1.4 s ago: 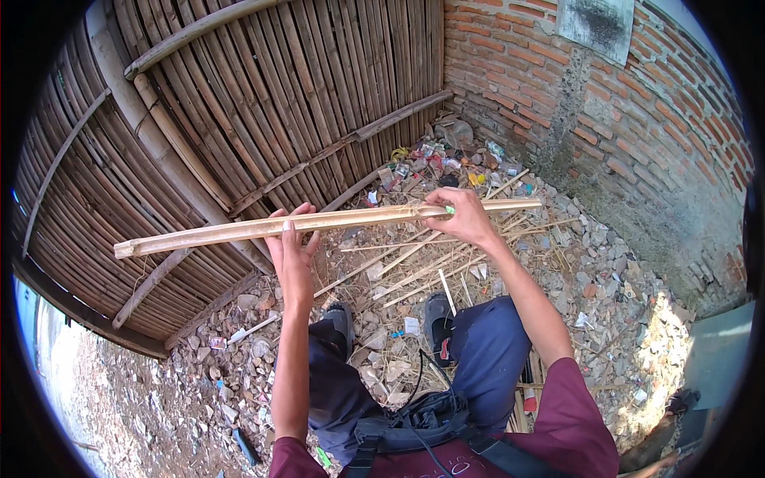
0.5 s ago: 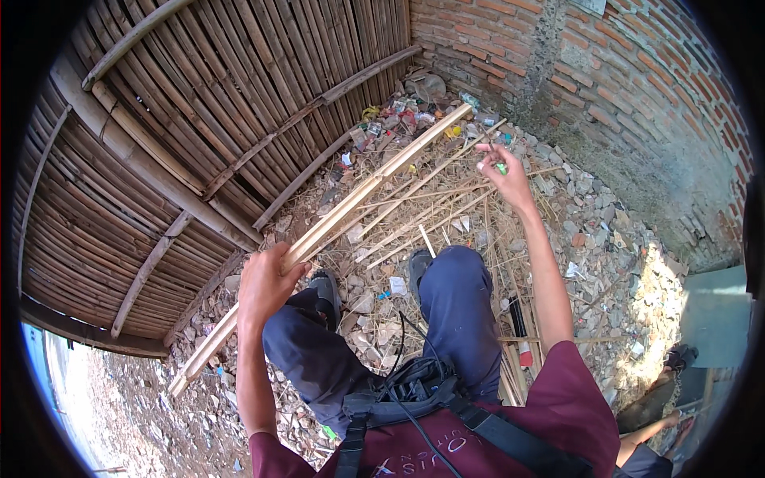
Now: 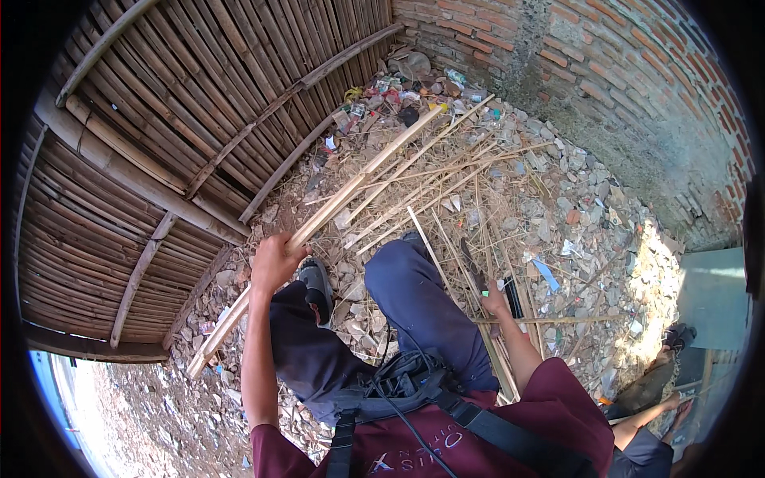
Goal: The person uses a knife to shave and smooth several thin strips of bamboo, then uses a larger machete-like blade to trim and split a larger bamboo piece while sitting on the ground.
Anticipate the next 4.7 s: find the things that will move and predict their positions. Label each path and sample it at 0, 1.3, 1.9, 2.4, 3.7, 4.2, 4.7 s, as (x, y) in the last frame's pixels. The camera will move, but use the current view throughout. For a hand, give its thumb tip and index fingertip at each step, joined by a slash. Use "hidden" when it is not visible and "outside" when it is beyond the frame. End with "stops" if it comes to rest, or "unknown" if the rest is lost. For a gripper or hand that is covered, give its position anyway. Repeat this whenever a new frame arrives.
split bamboo slat: (323, 215) (310, 231) (290, 231) (257, 217) (256, 217) (262, 218) (266, 196)
small green-handled knife: (482, 287) (455, 292) stops
machete: (471, 263) (475, 274) (505, 225) (467, 175) (326, 192) (333, 189) (345, 177)
left hand: (308, 251)/(291, 250) (316, 238)/(302, 242) (291, 239)/(277, 235) (295, 218)/(294, 209) (306, 214)/(304, 207) (315, 216)/(309, 211) (315, 186)/(314, 184)
right hand: (481, 296)/(492, 276) (485, 304)/(491, 308) (498, 252)/(509, 248) (473, 222)/(482, 212) (364, 226)/(374, 221) (368, 223)/(383, 225) (369, 219)/(381, 214)

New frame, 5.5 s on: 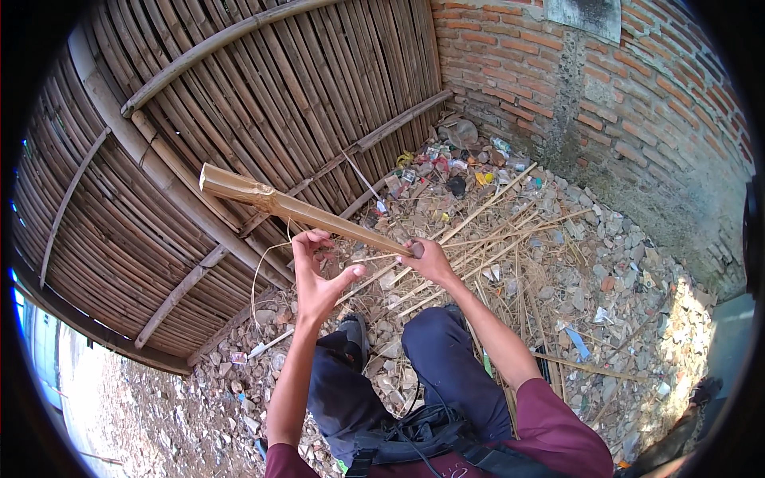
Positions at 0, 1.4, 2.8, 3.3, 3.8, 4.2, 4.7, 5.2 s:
split bamboo slat: (325, 221) (328, 239) (319, 231) (319, 237) (319, 232) (319, 239) (318, 232) (319, 245)
machete: (380, 201) (408, 247) (415, 257) (384, 253) (391, 240) (431, 264) (406, 249) (413, 248)
left hand: (376, 272)/(345, 243) (324, 206)/(334, 239) (308, 197)/(324, 231) (305, 200)/(318, 233) (302, 197)/(314, 229) (311, 203)/(321, 235) (323, 197)/(330, 228) (338, 222)/(334, 248)
right hand: (400, 258)/(409, 248) (441, 290)/(443, 291) (428, 296)/(435, 298) (410, 284)/(420, 286) (418, 288)/(429, 292) (449, 300)/(452, 301) (431, 295)/(438, 300) (433, 299)/(439, 301)

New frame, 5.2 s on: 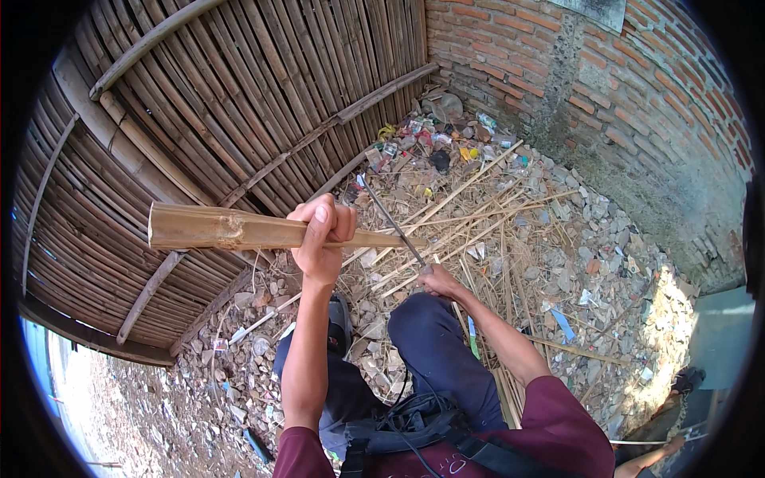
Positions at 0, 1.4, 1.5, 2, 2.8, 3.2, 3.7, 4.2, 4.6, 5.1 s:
split bamboo slat: (299, 234) (291, 241) (280, 250) (296, 239) (303, 225) (298, 237) (282, 236) (262, 247) (265, 259) (146, 223)
machete: (397, 227) (372, 221) (399, 237) (363, 216) (419, 235) (388, 234) (350, 209) (440, 203) (453, 201) (487, 208)
left hand: (320, 206)/(315, 236) (264, 212)/(289, 247) (261, 218)/(283, 254) (281, 207)/(296, 247) (266, 198)/(290, 238) (244, 203)/(269, 242) (164, 227)/(203, 256) (89, 270)/(116, 292) (80, 297)/(105, 317) (145, 155)/(151, 213)
right hand: (419, 281)/(425, 283) (404, 277)/(410, 282) (423, 282)/(428, 284) (404, 277)/(409, 277) (416, 287)/(421, 292) (415, 285)/(422, 288) (394, 260)/(401, 262) (443, 254)/(449, 257) (466, 251)/(468, 254) (487, 253)/(492, 265)

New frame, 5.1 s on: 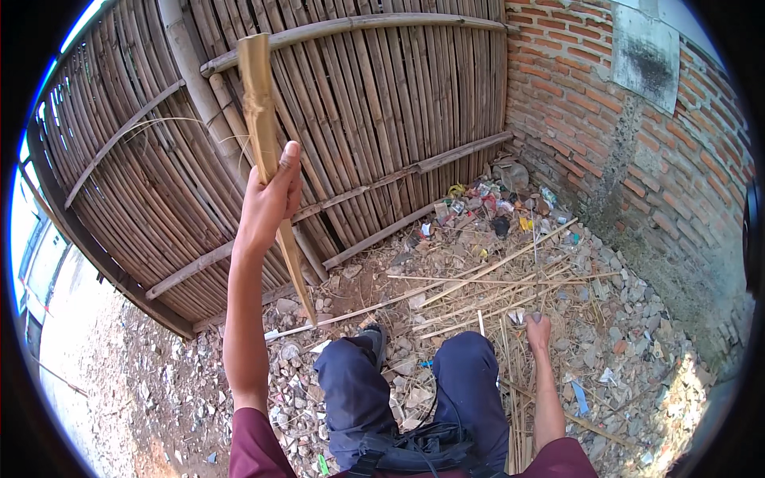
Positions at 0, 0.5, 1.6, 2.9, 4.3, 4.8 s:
split bamboo slat: (274, 197) (390, 266) (437, 300) (327, 307) (334, 285) (343, 286)
machete: (535, 272) (540, 192) (583, 226) (499, 285) (466, 296) (491, 257)
left hand: (293, 145)/(280, 191) (425, 264)/(389, 286) (274, 381)/(302, 391) (210, 323)/(240, 338) (340, 261)/(357, 284) (263, 270)/(284, 296)
right hand: (527, 314)/(529, 325) (490, 246)/(482, 229) (536, 244)/(523, 254) (481, 298)/(473, 299) (477, 339)/(479, 339) (500, 305)/(499, 305)

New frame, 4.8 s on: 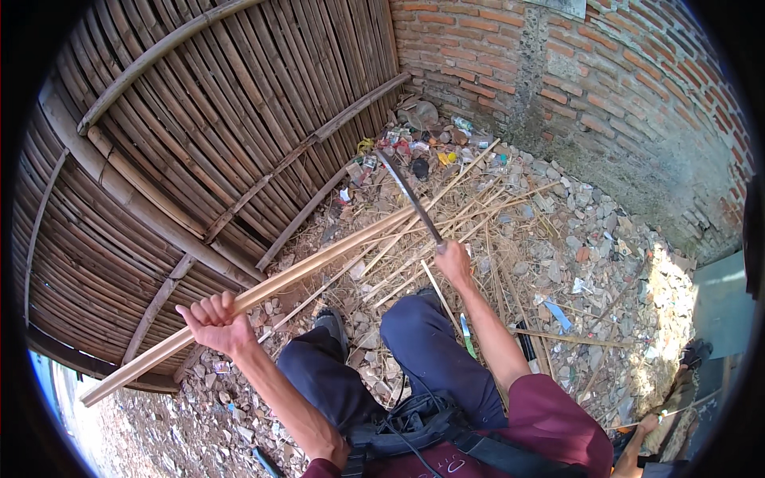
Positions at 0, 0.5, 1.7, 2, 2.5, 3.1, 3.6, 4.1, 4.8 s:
split bamboo slat: (261, 293) (231, 300) (230, 305) (254, 301) (294, 295) (338, 295) (390, 273) (332, 266) (344, 270)
machete: (416, 204) (473, 238) (354, 193) (456, 170) (488, 173) (561, 172) (638, 250) (520, 283) (501, 265)
left hand: (182, 307)/(209, 326) (156, 329)/(182, 345) (143, 360)/(184, 365) (143, 359)/(176, 369) (152, 363)/(184, 375) (192, 316)/(209, 334) (268, 248)/(285, 256) (223, 281)/(246, 283) (214, 309)/(231, 311)
right hand: (441, 252)/(441, 251) (480, 283)/(482, 285) (396, 265)/(395, 267) (442, 226)/(439, 224) (471, 218)/(460, 212) (524, 225)/(521, 231) (604, 260)/(602, 257) (521, 281)/(520, 290) (499, 284)/(497, 292)

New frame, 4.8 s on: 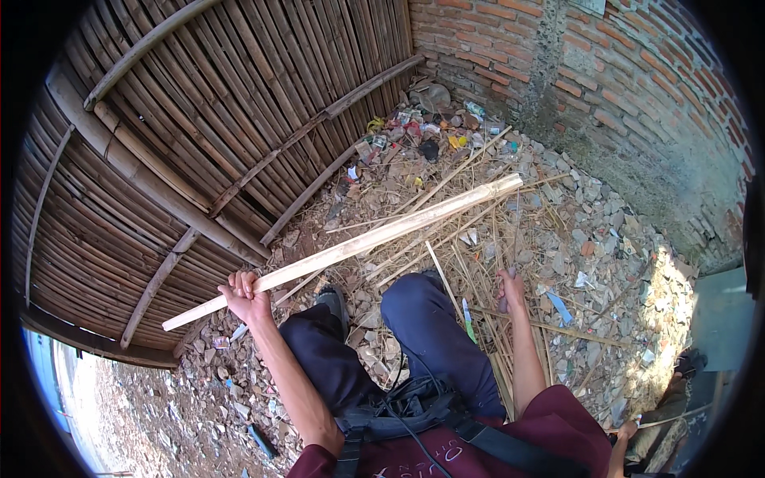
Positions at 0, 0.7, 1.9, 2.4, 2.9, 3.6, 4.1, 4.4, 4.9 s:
split bamboo slat: (347, 249) (327, 251) (306, 255) (311, 270) (368, 227) (352, 235) (347, 225) (346, 228) (354, 231)
small green-handled knife: (467, 320) (467, 320) (473, 255) (448, 222) (441, 164) (416, 138) (375, 180) (356, 184) (364, 194)
machete: (503, 251) (492, 290) hidden hidden hidden hidden hidden hidden hidden
left hand: (214, 285)/(231, 287) (210, 301)/(225, 300) (234, 273)/(260, 268) (238, 300)/(264, 287) (354, 377)/(363, 348) (357, 263)/(352, 268) (344, 224)/(356, 249) (352, 230)/(355, 252) (357, 245)/(360, 264)
right hand: (500, 270)/(498, 278) (486, 330)/(495, 320) (474, 227)/(463, 221) (435, 193)/(420, 193) (426, 133)/(418, 144) (399, 150)/(399, 147) (387, 188)/(377, 184) (383, 192)/(374, 190) (390, 198)/(380, 196)

